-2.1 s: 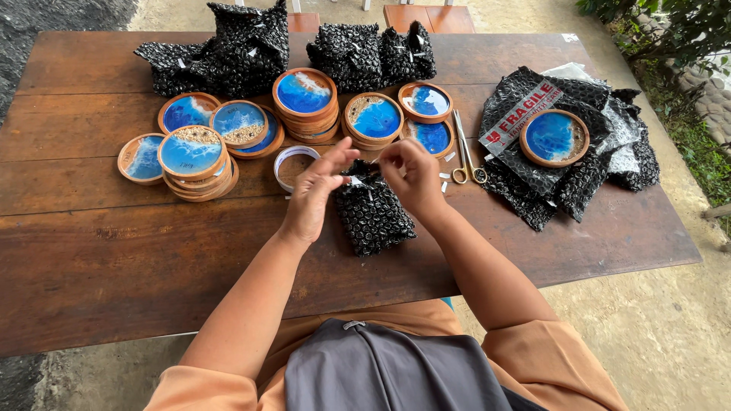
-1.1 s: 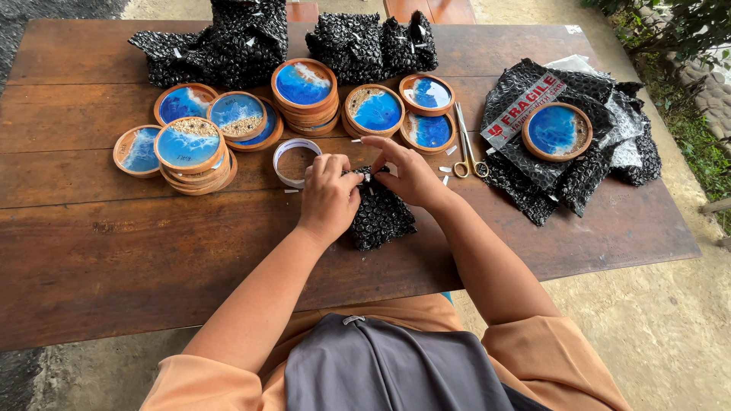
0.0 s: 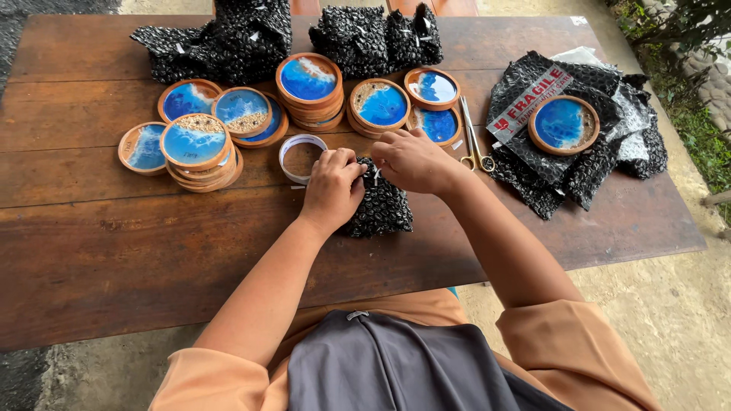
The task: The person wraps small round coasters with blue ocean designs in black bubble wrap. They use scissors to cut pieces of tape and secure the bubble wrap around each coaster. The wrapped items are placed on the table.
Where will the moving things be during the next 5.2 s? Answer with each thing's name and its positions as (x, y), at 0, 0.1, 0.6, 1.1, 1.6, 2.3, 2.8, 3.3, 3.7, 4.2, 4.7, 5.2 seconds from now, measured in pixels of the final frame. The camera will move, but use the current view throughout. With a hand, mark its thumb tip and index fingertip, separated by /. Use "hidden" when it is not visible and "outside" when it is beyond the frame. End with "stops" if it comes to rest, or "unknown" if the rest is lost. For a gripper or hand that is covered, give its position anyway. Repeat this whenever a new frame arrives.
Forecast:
coaster wrapped in black bubble wrap: (376, 200) (375, 199) (375, 200) (375, 199) (377, 197) (377, 197) (376, 198) (379, 197) (380, 192) (384, 178) (368, 135) (366, 179)
left hand: (359, 182)/(365, 170) (359, 182)/(364, 170) (358, 182)/(363, 173) (357, 180)/(362, 176) (358, 183)/(365, 174) (356, 181)/(367, 170) (359, 178)/(366, 169) (355, 171)/(366, 157) (357, 164)/(362, 135) (362, 172)/(353, 157) (360, 159)/(340, 149) (364, 160)/(357, 157)
right hand: (384, 167)/(383, 165) (376, 165)/(379, 163) (364, 164)/(369, 165) (367, 167)/(371, 165) (367, 166)/(372, 160) (373, 163)/(377, 153) (388, 184)/(381, 185) (390, 159)/(393, 155) (377, 166)/(384, 147) (367, 151)/(368, 130) (381, 133)/(376, 128) (371, 166)/(365, 155)

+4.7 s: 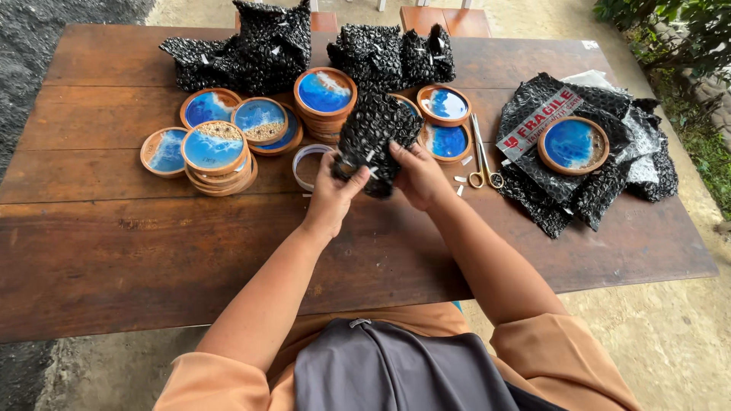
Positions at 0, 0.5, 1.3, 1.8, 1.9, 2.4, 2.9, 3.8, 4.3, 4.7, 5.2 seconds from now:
coaster wrapped in black bubble wrap: (377, 144) (375, 188) (380, 196) (384, 196) (386, 197) (384, 196) (383, 196) (383, 202) (384, 203) (383, 202) (389, 203)
white tape roll: (314, 167) (314, 167) (314, 167) (314, 167) (314, 167) (314, 167) (314, 167) (314, 167) (314, 167) (328, 154) (358, 155)
left hand: (369, 166)/(349, 156) (372, 168)/(366, 165) (371, 176)/(370, 162) (370, 183)/(378, 173) (370, 182)/(379, 174) (371, 177)/(369, 158) (371, 178)/(372, 162) (370, 190)/(374, 183) (369, 183)/(376, 169) (331, 177)/(331, 171) (372, 179)/(365, 175)
right hand: (390, 142)/(385, 138) (379, 174)/(374, 164) (382, 176)/(378, 160) (394, 183)/(386, 174) (395, 183)/(386, 175) (391, 181)/(384, 178) (385, 176)/(380, 153) (386, 182)/(385, 169) (381, 183)/(384, 180) (389, 181)/(384, 180) (443, 151)/(432, 145)

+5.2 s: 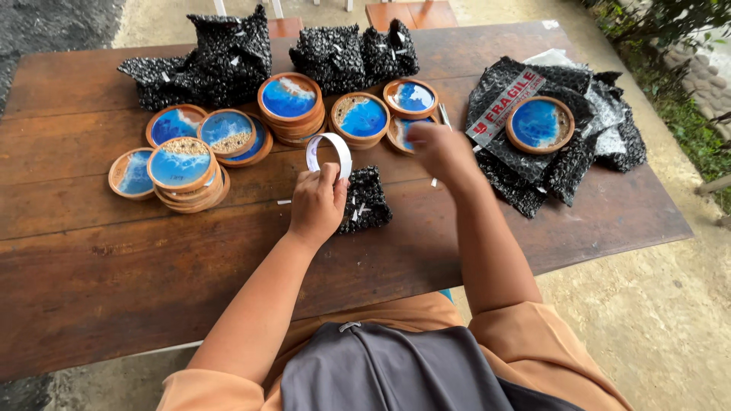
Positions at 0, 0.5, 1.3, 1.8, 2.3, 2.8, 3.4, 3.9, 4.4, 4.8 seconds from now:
white tape roll: (329, 158) (327, 159) (321, 158) (325, 157) (309, 152) (300, 146) (315, 153) stops
gold-handled scissors: (450, 128) (451, 145) (344, 151) (339, 162) (328, 156) (346, 133) (351, 142) (346, 146) (355, 147) (351, 155)
left hand: (346, 181)/(338, 177) (344, 178)/(338, 176) (332, 168)/(321, 160) (339, 170)/(343, 170) (315, 156)/(325, 154) (317, 161)/(316, 148) (332, 172)/(325, 150) (329, 170)/(322, 156) (314, 163)/(301, 151) (315, 162)/(301, 150)
right hand: (415, 145)/(404, 141) (445, 147)/(460, 144) (342, 165)/(342, 152) (338, 181)/(341, 167) (339, 170)/(341, 153) (358, 162)/(362, 141) (337, 189)/(336, 151) (338, 195)/(337, 158) (368, 197)/(371, 158) (372, 201)/(374, 165)

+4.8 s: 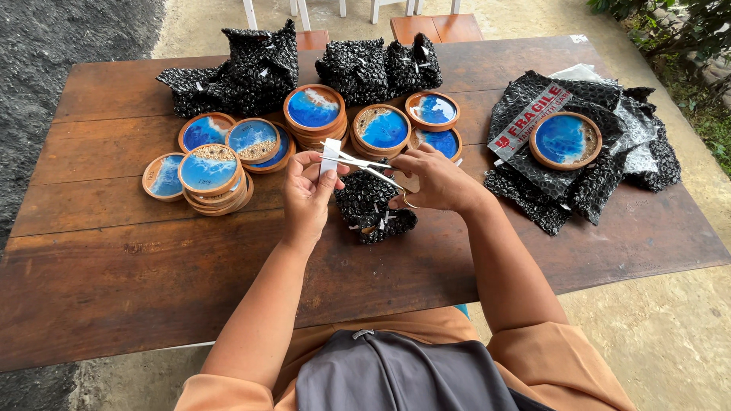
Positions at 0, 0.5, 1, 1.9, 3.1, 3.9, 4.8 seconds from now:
white tape roll: (330, 161) (335, 163) (335, 163) (302, 174) stops
gold-handled scissors: (367, 166) (366, 167) (368, 168) (372, 149) (357, 173) stops
small white piece of tape: hidden hidden hidden (348, 143) (336, 174) (330, 175) (319, 170)
left hand: (333, 170)/(321, 158) (337, 173)/(326, 159) (337, 174)/(326, 161) (327, 187)/(324, 170) (325, 177)/(338, 169) (331, 170)/(332, 170) (315, 161)/(319, 163)
right hand: (388, 210)/(392, 174) (388, 206)/(394, 179) (393, 199)/(397, 180) (390, 177)/(396, 153) (392, 182)/(396, 160) (390, 185)/(392, 164) (392, 185)/(391, 164)

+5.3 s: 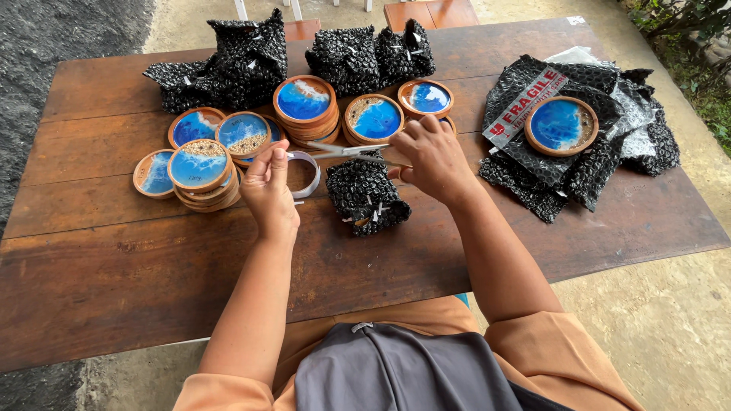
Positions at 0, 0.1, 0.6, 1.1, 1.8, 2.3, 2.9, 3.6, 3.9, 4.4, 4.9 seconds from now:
gold-handled scissors: (355, 152) (377, 127) (476, 138) (465, 147) stops
small white piece of tape: (289, 154) (295, 155) (328, 166) (331, 169) (340, 168) (340, 173) (357, 156) (374, 147) (373, 145) (371, 138) (365, 155)
left hand: (282, 151)/(285, 146) (289, 151)/(285, 140) (326, 157)/(324, 156) (329, 160)/(329, 159) (331, 161)/(335, 160) (334, 163)/(339, 162) (313, 156)/(328, 159) (353, 184)/(341, 147) (355, 186)/(350, 171) (350, 182)/(354, 171) (358, 189)/(360, 176)
right hand: (393, 174)/(392, 144) (401, 164)/(405, 137) (463, 158)/(486, 150) (456, 170)/(473, 168) (342, 172)/(342, 162) (341, 177)/(344, 176) (365, 158)/(365, 165) (377, 154)/(386, 144) (376, 152)/(383, 138) (372, 145)/(365, 132) (367, 160)/(362, 142)

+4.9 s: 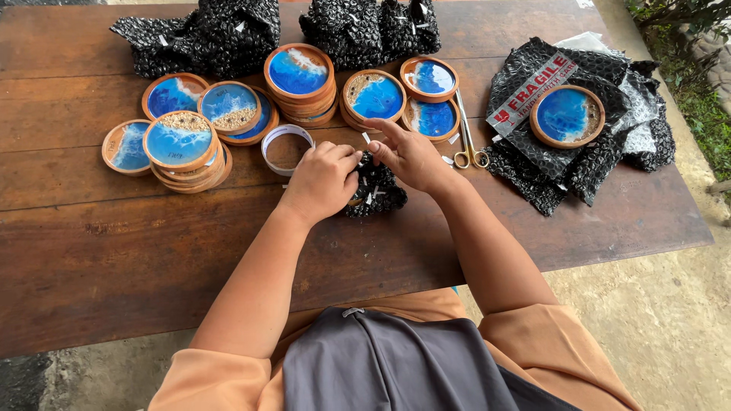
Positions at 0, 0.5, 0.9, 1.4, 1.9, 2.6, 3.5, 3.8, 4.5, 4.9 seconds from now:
coaster wrapped in black bubble wrap: (371, 185) (370, 189) (360, 190) (355, 191) (357, 191) (361, 189) (364, 189) (368, 187) (368, 181) (355, 157)
small white piece of tape: (367, 138) (362, 154) hidden hidden hidden hidden (357, 170) (357, 167) (357, 163) (352, 134)
left hand: (356, 173)/(359, 159) (350, 180)/(354, 174) (356, 174)/(353, 175) (356, 178)/(354, 176) (356, 179)/(355, 168) (355, 178)/(358, 170) (353, 179)/(353, 164) (355, 177)/(354, 157) (350, 168)/(349, 136) (343, 146)/(340, 138)
right hand: (370, 144)/(364, 123) (369, 158)/(367, 150) (372, 164)/(373, 163) (374, 168)/(371, 163) (370, 171)/(370, 170) (378, 176)/(372, 176) (382, 168)/(372, 167) (390, 147)/(381, 151) (373, 152)/(379, 140) (384, 124)/(376, 113)

